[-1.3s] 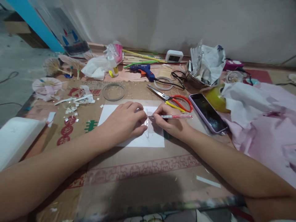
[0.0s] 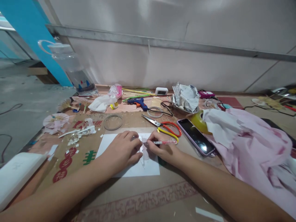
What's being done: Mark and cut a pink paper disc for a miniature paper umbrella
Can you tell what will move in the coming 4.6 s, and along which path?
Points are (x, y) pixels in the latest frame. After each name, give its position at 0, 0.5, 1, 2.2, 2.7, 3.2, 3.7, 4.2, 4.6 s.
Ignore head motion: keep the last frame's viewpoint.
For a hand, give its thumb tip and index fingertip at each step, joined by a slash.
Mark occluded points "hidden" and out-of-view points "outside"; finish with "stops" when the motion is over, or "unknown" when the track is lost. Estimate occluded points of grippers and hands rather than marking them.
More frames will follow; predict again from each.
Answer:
pink paper disc: (145, 154) (145, 154) (145, 154) (145, 154) (145, 154) (145, 154) (138, 152) (145, 145) (150, 148)
pink patterned pen: (160, 142) (159, 143) (160, 142) (162, 146) (162, 146) (152, 162) stops
clear plastic triangle ruler: (142, 154) (141, 153) (141, 153) hidden (118, 155) stops
scissors with red and yellow handles: (161, 126) (161, 126) (161, 126) (161, 126) (161, 126) (161, 126) (160, 126) (183, 129) (180, 140)
left hand: (140, 152)/(139, 149) (140, 153)/(139, 148) (141, 153)/(139, 148) (126, 156)/(130, 152) unknown
right hand: (147, 143)/(149, 145) (147, 144)/(150, 146) (148, 144)/(150, 147) (149, 141)/(146, 139) (151, 140)/(148, 137) (159, 137)/(149, 128) (167, 132)/(158, 120) (181, 141)/(167, 122) (158, 151)/(163, 134)

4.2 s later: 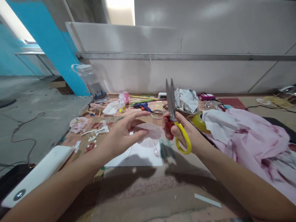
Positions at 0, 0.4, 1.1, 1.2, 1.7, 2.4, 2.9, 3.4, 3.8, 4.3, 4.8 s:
pink paper disc: (148, 134) (152, 137) (140, 134) (136, 131) (135, 129) (135, 130) (136, 130) (136, 130) (136, 130) (136, 130) (135, 127)
scissors with red and yellow handles: (175, 121) (173, 129) (158, 137) (157, 139) (154, 143) stops
left hand: (148, 131)/(150, 116) (158, 136)/(158, 125) (147, 128)/(144, 132) (146, 127)/(140, 131) (141, 123)/(136, 131) (142, 124)/(138, 131) (143, 124)/(138, 131) (143, 124)/(139, 130) (143, 124)/(139, 130) (143, 123)/(138, 129) (141, 121)/(137, 127)
right hand: (172, 128)/(165, 118) (158, 137)/(162, 126) (162, 151)/(153, 141) (159, 152)/(152, 143) (157, 154)/(149, 146) (156, 153)/(150, 146) (156, 153)/(150, 147) (155, 152)/(151, 147) (154, 153)/(151, 147) (155, 154)/(150, 148) (157, 154)/(148, 148)

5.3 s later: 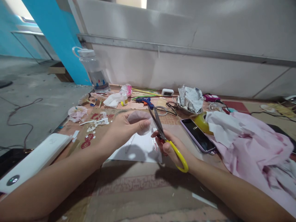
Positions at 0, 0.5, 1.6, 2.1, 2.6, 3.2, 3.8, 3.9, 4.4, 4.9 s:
left hand: (153, 122)/(149, 123) (151, 122)/(143, 127) (150, 122)/(142, 127) (150, 123)/(142, 127) (151, 120)/(148, 123) (151, 122)/(142, 128) (149, 122)/(142, 126) (150, 122)/(142, 126) (150, 122)/(142, 127) (151, 120)/(144, 122)
right hand: (163, 145)/(153, 139) (160, 149)/(152, 141) (158, 150)/(152, 142) (159, 149)/(152, 141) (162, 149)/(151, 139) (160, 152)/(151, 142) (159, 153)/(151, 142) (159, 152)/(151, 143) (159, 153)/(151, 143) (163, 148)/(152, 139)

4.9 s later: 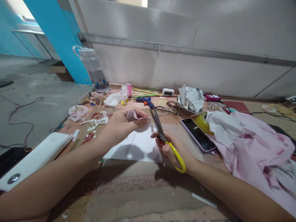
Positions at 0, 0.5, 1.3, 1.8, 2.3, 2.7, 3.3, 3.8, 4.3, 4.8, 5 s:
left hand: (152, 119)/(145, 121) (150, 119)/(144, 122) (153, 120)/(145, 124) (152, 119)/(140, 125) (150, 118)/(137, 126) (150, 119)/(136, 128) (149, 119)/(136, 127) (149, 120)/(138, 128) (150, 120)/(137, 128) (150, 116)/(144, 124) (149, 118)/(147, 116)
right hand: (163, 147)/(152, 138) (161, 151)/(151, 140) (161, 148)/(151, 139) (160, 150)/(151, 140) (159, 149)/(151, 140) (157, 149)/(152, 140) (159, 150)/(151, 141) (156, 150)/(152, 141) (158, 149)/(152, 141) (161, 145)/(152, 138) (159, 144)/(152, 136)

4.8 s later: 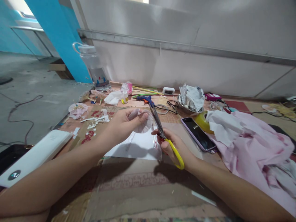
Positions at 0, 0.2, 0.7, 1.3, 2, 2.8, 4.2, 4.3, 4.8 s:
pink paper disc: (139, 118) (141, 118) (144, 122) (151, 131) (140, 117) (139, 118) (142, 119) stops
scissors with red and yellow handles: (163, 135) (163, 135) (167, 132) (168, 129) (163, 136) (162, 139) stops
left hand: (151, 115)/(144, 122) (150, 117)/(148, 114) (153, 118)/(145, 119) (160, 137)/(160, 132) (151, 117)/(146, 119) (146, 118)/(139, 121) (151, 118)/(146, 120) (151, 118)/(145, 121) (149, 120)/(143, 122)
right hand: (161, 143)/(152, 136) (160, 142)/(152, 135) (156, 135)/(155, 130) (156, 135)/(156, 123) (160, 144)/(153, 137) (160, 147)/(152, 141) stops

